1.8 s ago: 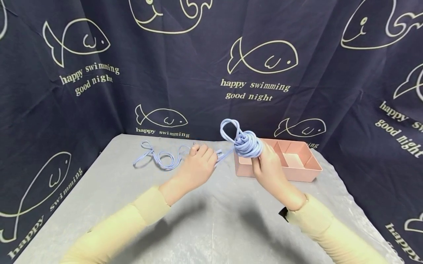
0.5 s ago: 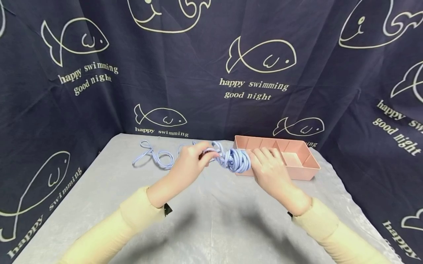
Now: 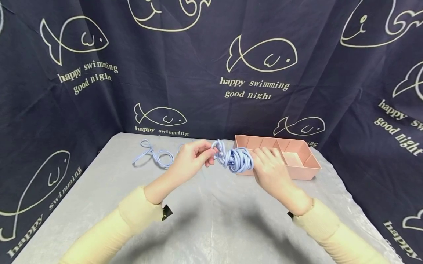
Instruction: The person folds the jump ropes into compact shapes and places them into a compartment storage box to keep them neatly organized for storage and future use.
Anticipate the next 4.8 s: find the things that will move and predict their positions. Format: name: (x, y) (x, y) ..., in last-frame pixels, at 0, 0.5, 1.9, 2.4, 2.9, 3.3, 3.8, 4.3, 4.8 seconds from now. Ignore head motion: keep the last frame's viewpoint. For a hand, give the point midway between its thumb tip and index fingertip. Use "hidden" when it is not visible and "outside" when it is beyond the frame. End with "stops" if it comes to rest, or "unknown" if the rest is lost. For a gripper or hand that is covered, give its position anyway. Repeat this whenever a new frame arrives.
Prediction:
left hand: (221, 154) (221, 163) (219, 144) (225, 152) (217, 149) (213, 152) (217, 153) (202, 149) (206, 149)
right hand: (255, 157) (252, 160) (249, 160) (250, 161) (248, 166) (249, 167) (253, 167) (259, 167) (259, 169)

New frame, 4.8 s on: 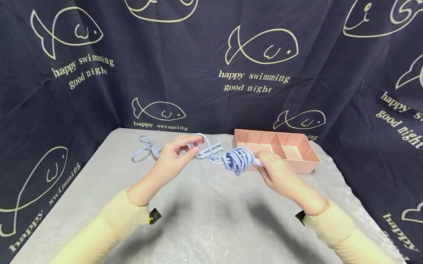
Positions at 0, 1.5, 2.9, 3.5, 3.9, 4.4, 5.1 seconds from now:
light blue jump rope: (239, 160) (294, 131) (287, 147) (288, 148) (286, 146) (287, 147) (288, 149)
light blue jump rope: (155, 150) (155, 150) (177, 148) (176, 148) (177, 149) (176, 150) (177, 154)
left hand: (204, 145) (214, 139) (213, 153) (211, 153) (211, 155) (209, 151) (219, 146)
right hand: (258, 164) (313, 143) (304, 148) (299, 149) (296, 139) (273, 133) (238, 147)

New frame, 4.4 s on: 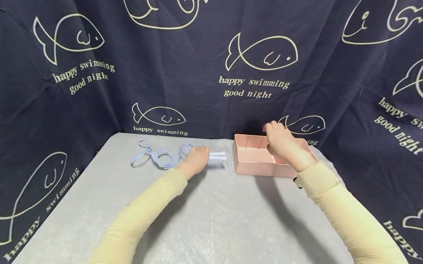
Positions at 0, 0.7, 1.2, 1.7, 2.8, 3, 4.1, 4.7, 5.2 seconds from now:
light blue jump rope: (178, 156) (184, 161) (186, 168) (187, 168) (216, 163) (217, 164) (230, 166) stops
left hand: (209, 155) (220, 151) (225, 154) (226, 162) (214, 174) (212, 173) (231, 167) (225, 146) (224, 142)
right hand: (273, 138) (239, 152) (237, 152) (238, 157) (271, 137) (275, 135) (256, 149) (245, 150) (243, 159)

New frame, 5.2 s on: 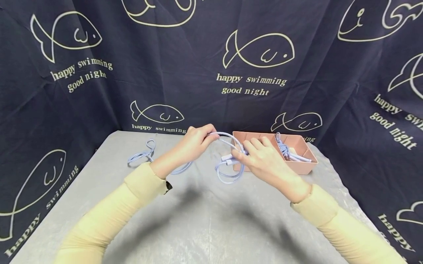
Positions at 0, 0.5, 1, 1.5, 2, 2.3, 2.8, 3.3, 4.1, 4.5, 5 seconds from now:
light blue jump rope: (229, 161) (237, 152) (240, 138) (233, 143) (223, 159) (223, 168) (223, 164) (233, 144) (238, 137) (233, 150) (221, 174)
left hand: (221, 139) (211, 152) (216, 161) (228, 160) (219, 132) (215, 130) (214, 127) (219, 145) (225, 163) (226, 141) (211, 122)
right hand: (240, 155) (256, 141) (260, 132) (252, 135) (239, 152) (238, 157) (241, 155) (245, 139) (256, 131) (243, 145) (234, 166)

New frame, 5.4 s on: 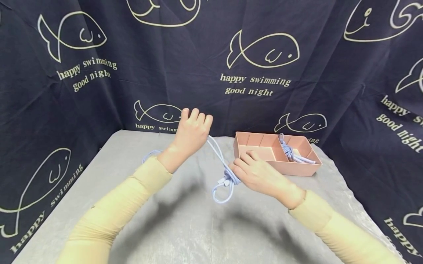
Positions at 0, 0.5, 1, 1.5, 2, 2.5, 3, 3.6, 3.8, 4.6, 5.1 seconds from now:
light blue jump rope: (229, 177) (239, 162) (245, 140) (244, 131) (235, 147) (229, 157) (226, 171) (233, 177) (235, 174) (244, 137) (239, 137)
left hand: (209, 121) (210, 135) (216, 150) (224, 160) (228, 146) (224, 134) (219, 130) (205, 127) (207, 133) (222, 167) (227, 170)
right hand: (239, 167) (247, 154) (253, 137) (260, 129) (248, 142) (243, 152) (239, 161) (241, 166) (243, 165) (254, 135) (256, 134)

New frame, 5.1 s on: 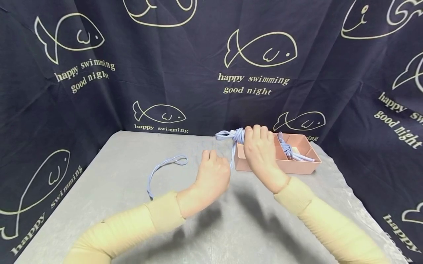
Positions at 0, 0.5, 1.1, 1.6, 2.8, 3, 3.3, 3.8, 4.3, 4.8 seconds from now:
light blue jump rope: (237, 136) (232, 147) (224, 169) (224, 173) (246, 140) (247, 132) (244, 127) (237, 132) (230, 144) (227, 152)
left hand: (226, 169) (223, 148) (214, 130) (215, 125) (210, 144) (217, 155) (225, 169) (231, 155) (220, 131) (218, 125)
right hand: (254, 133) (245, 142) (237, 157) (235, 160) (255, 135) (256, 128) (257, 123) (253, 126) (245, 137) (240, 144)

